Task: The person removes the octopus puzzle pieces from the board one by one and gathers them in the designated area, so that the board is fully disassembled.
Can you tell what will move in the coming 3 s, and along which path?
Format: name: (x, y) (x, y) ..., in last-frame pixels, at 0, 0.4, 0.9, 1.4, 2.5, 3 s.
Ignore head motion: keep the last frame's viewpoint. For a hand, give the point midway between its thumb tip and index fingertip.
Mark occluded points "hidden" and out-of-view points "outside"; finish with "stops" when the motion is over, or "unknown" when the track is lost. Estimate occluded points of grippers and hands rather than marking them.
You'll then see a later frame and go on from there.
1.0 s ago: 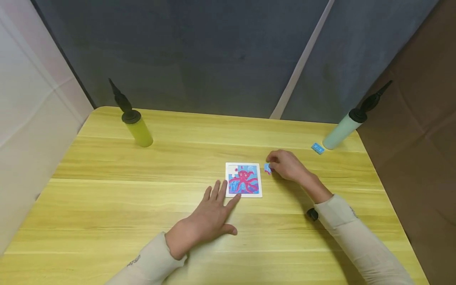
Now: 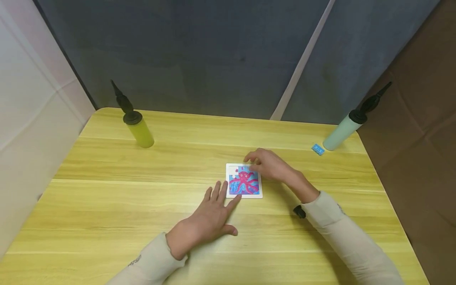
blue edge puzzle piece with octopus head: (243, 169) (243, 169) (243, 168) (243, 169) (248, 167) (262, 164)
right hand: (237, 165) (230, 171) (229, 173) (230, 170) (238, 165) (251, 161)

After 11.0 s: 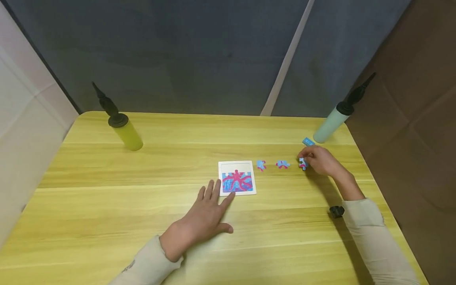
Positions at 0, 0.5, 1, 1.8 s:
right hand: (291, 157) (291, 159) (289, 158) (270, 151)

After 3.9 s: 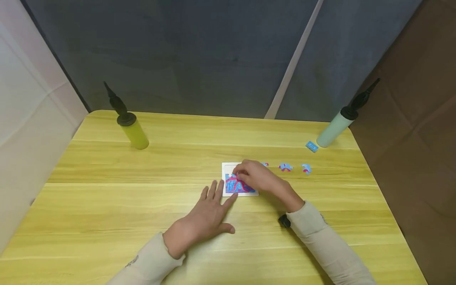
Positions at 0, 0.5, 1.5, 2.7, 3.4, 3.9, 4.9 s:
blue edge puzzle piece with pink tentacles: (230, 178) (230, 178) (243, 170) (265, 181) (267, 186) stops
right hand: (226, 175) (225, 175) (238, 166) (259, 176) (260, 181) (260, 181) (241, 175)

